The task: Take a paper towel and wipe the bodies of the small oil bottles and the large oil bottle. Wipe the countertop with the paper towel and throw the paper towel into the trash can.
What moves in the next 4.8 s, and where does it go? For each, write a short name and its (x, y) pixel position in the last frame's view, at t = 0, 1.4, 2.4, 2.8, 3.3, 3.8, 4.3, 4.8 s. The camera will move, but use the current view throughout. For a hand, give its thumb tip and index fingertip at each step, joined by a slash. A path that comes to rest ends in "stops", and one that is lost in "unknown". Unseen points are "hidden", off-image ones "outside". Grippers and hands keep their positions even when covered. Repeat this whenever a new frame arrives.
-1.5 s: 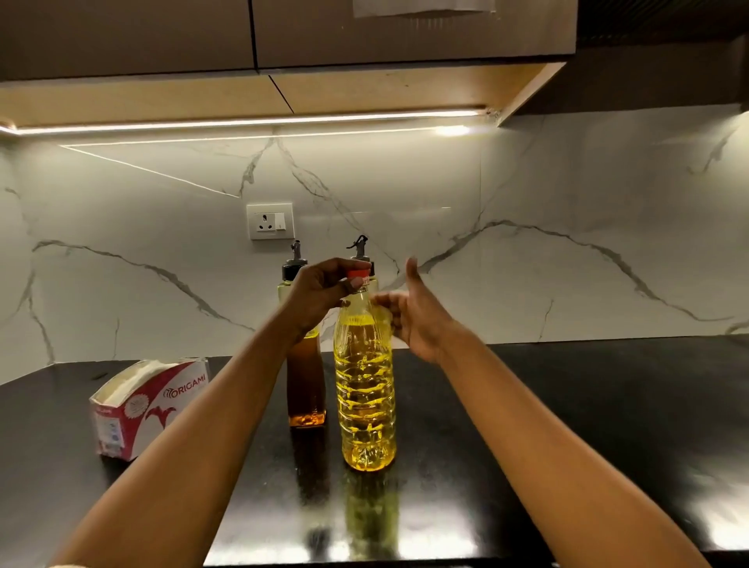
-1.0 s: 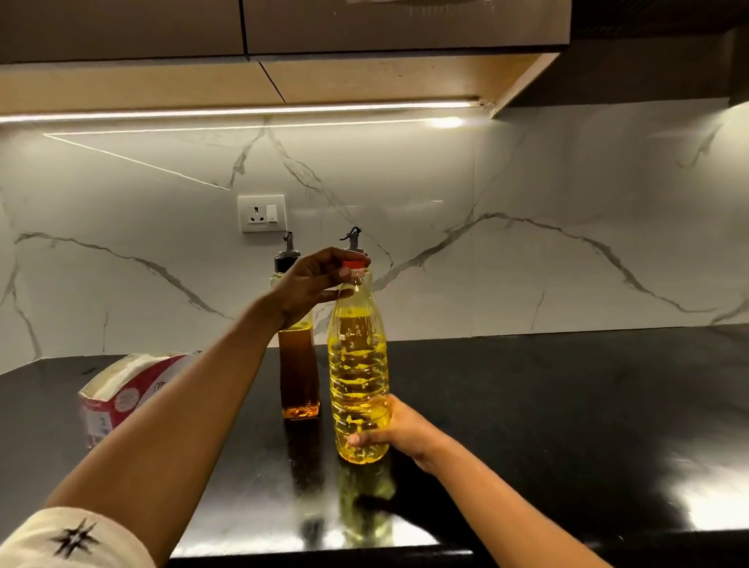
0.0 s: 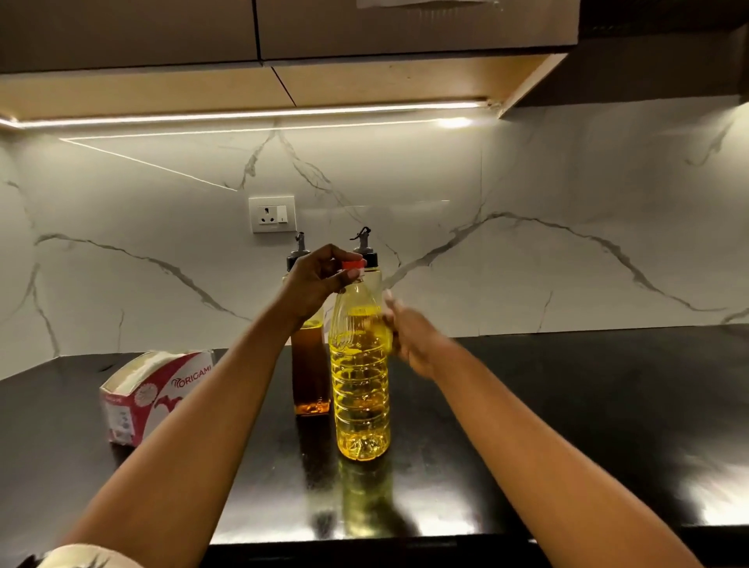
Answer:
large clear plastic oil bottle with red cap: (359, 365) (374, 360) (375, 361) (376, 361) (376, 361) (375, 360) (389, 314) (348, 302)
crumpled oil-stained paper towel: (384, 328) hidden hidden (405, 418) (403, 386) (424, 412) (475, 396) (454, 374)
left hand: (357, 275)/(358, 261) (390, 269)/(371, 254) (373, 276)/(369, 259) (376, 275)/(372, 257) (378, 289)/(367, 259) (388, 296)/(368, 257) (402, 251)/(378, 215) (353, 232)/(332, 198)
right hand: (385, 294)/(359, 322) (360, 392)/(389, 379) (418, 244)/(367, 283) (400, 418)/(386, 414) (390, 387)/(381, 383) (435, 409)/(416, 406) (491, 397)/(473, 392) (432, 384)/(451, 372)

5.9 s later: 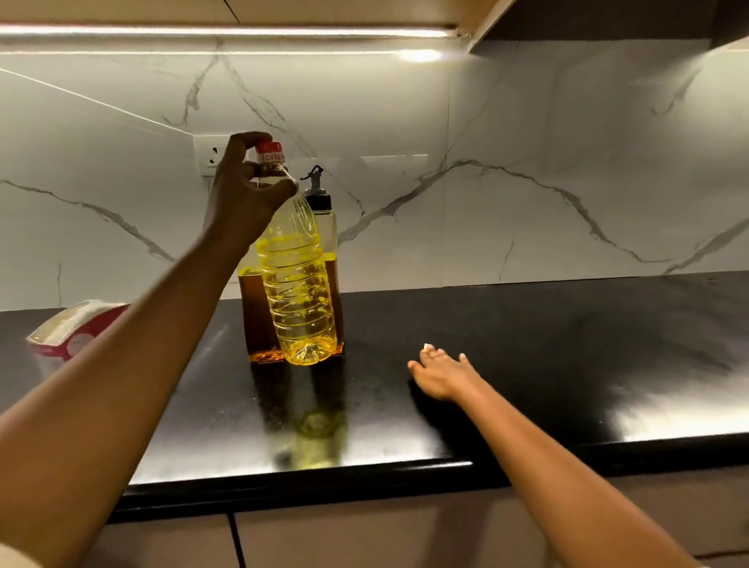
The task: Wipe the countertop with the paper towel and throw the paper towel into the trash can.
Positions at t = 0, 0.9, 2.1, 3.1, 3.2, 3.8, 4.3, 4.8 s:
large clear plastic oil bottle with red cap: (294, 260) (403, 271) stops
crumpled oil-stained paper towel: (428, 349) (450, 344) (438, 346) (346, 330) (325, 328) (312, 325) (344, 332) (364, 341)
square oil dispenser bottle with black spout: (328, 267) (328, 267) (328, 267) (220, 230) (196, 225) (175, 229) (167, 241) (163, 237)
left hand: (299, 183)/(270, 140) (419, 217)/(400, 185) (347, 261)/(296, 228) (256, 247)/(220, 222) (233, 240)/(193, 217) (212, 241)/(174, 223) (209, 252)/(170, 233) (207, 247)/(164, 227)
right hand: (410, 361)/(425, 345) (462, 352)/(444, 343) (442, 356)/(434, 356) (328, 343)/(344, 332) (308, 342)/(324, 329) (311, 341)/(316, 325) (337, 349)/(346, 333) (354, 357)/(366, 340)

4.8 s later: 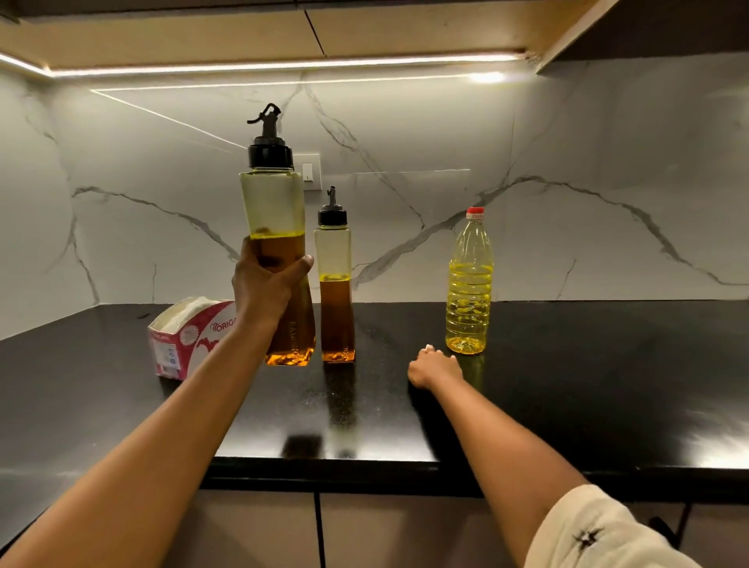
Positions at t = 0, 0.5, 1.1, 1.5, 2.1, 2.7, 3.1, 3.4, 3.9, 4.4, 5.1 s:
crumpled oil-stained paper towel: (428, 348) (438, 357) (454, 359) (455, 359) (425, 363) (372, 332) (351, 326) (306, 335) (300, 357) (310, 378) (394, 400)
square oil dispenser bottle with black spout: (336, 282) (336, 282) (336, 282) (336, 282) (336, 282) (271, 235) (241, 239) (226, 239) (230, 250) (261, 260) (351, 288)
square oil dispenser bottle with black spout: (279, 245) (313, 251) (401, 278) (412, 274) stops
left hand: (310, 254)/(274, 236) (346, 261)/(310, 242) (428, 285)/(394, 267) (436, 283)/(402, 267) (359, 280)/(298, 249) (297, 253)/(272, 242) (268, 253)/(244, 244) (256, 253)/(227, 243) (263, 265)/(235, 254) (293, 278)/(265, 265) (379, 302)/(350, 290)
right hand: (419, 362)/(429, 348) (437, 374)/(438, 359) (467, 370)/(450, 362) (469, 366)/(454, 363) (430, 373)/(426, 372) (347, 344)/(372, 332) (325, 336)/(353, 326) (279, 351)/(307, 338) (276, 375)/(303, 356) (291, 398)/(315, 373) (386, 430)/(390, 398)

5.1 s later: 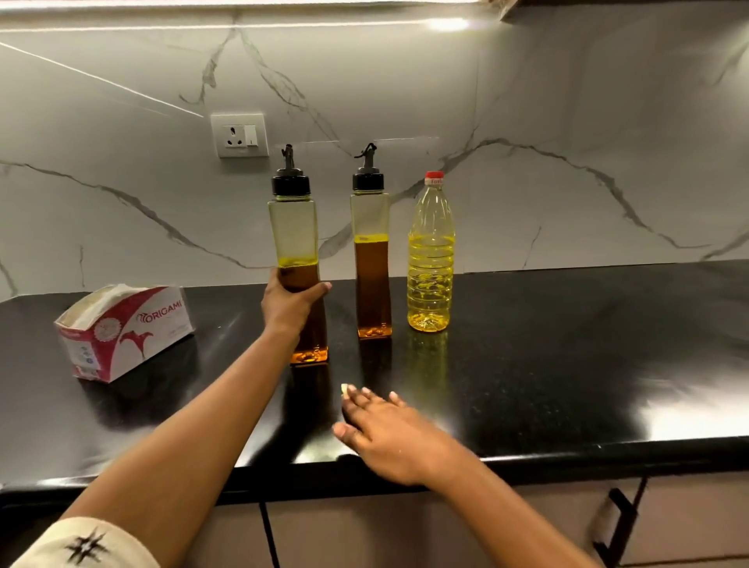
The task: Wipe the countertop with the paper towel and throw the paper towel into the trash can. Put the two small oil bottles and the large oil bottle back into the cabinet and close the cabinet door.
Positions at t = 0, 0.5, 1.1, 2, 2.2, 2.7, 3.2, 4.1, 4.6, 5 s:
crumpled oil-stained paper towel: (346, 390) (407, 362) (405, 336) outside outside outside hidden hidden hidden hidden
square oil dispenser bottle with black spout: (298, 267) (310, 256) stops
left hand: (330, 282)/(298, 268) (339, 279)/(304, 261) (319, 309)/(299, 283) outside outside outside outside (388, 374)/(376, 361) (387, 365)/(375, 343) (385, 364)/(373, 355)
right hand: (336, 425)/(343, 387) (421, 369)/(410, 373) (420, 350)/(411, 347) outside outside outside outside (404, 378)/(411, 368) (398, 375)/(410, 367) (399, 371)/(411, 364)

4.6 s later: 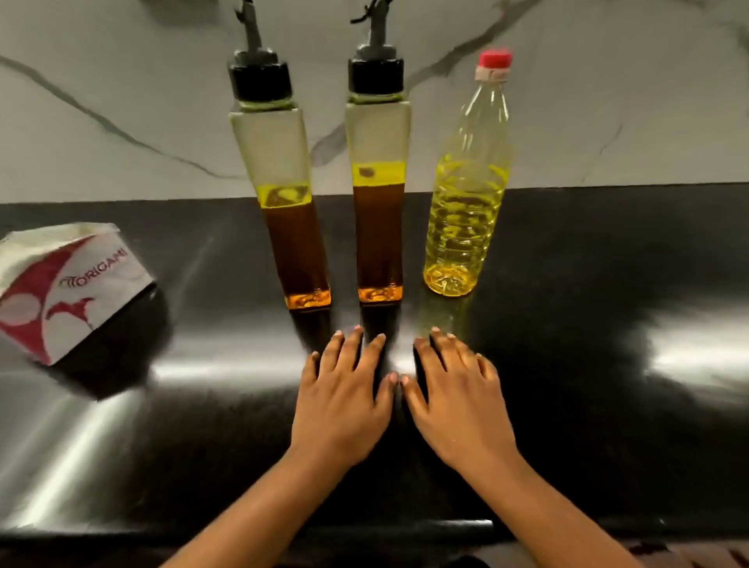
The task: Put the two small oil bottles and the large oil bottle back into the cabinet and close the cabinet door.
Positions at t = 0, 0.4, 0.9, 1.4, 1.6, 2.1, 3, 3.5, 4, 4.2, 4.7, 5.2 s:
left hand: (394, 370)/(380, 324) (392, 367)/(377, 336) (394, 281)/(398, 250) outside outside unknown
right hand: (408, 378)/(422, 352) (409, 375)/(425, 350) (416, 281)/(421, 239) outside outside unknown

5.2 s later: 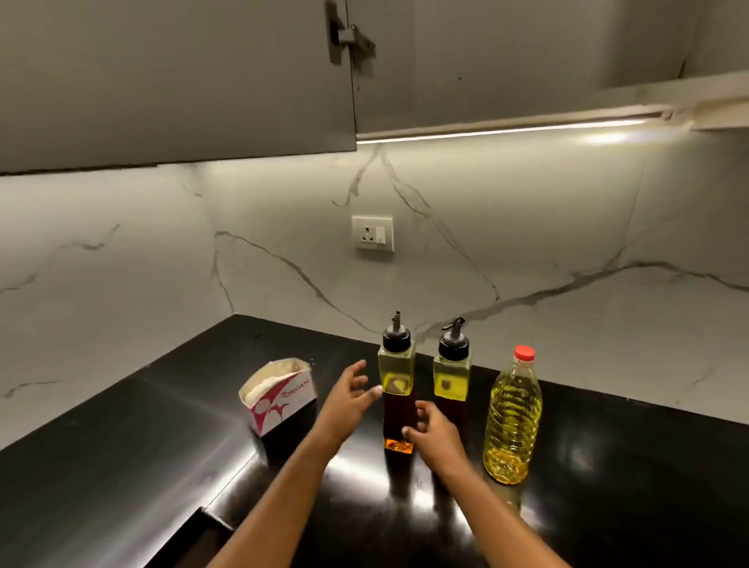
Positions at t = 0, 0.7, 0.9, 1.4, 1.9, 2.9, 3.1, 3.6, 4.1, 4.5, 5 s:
square oil dispenser bottle with black spout: (398, 386) (397, 390) (391, 401) (392, 425) (459, 243) outside outside outside outside (411, 7) (404, 8)
left hand: (382, 388)/(369, 361) (398, 410)/(395, 390) (393, 425)/(390, 405) (398, 460)/(391, 430) (452, 281)/(455, 252) outside outside (447, 49)/(441, 27) (416, 62)/(414, 51) (403, 65)/(392, 72) (401, 78)/(391, 67)
right hand: (401, 430)/(412, 402) (388, 429)/(410, 399) (380, 442)/(400, 411) (384, 477)/(397, 439) (434, 314)/(463, 270) outside (458, 1)/(483, 3) (469, 61)/(484, 39) (431, 78)/(449, 75) (407, 86)/(430, 84) (416, 95)/(432, 87)

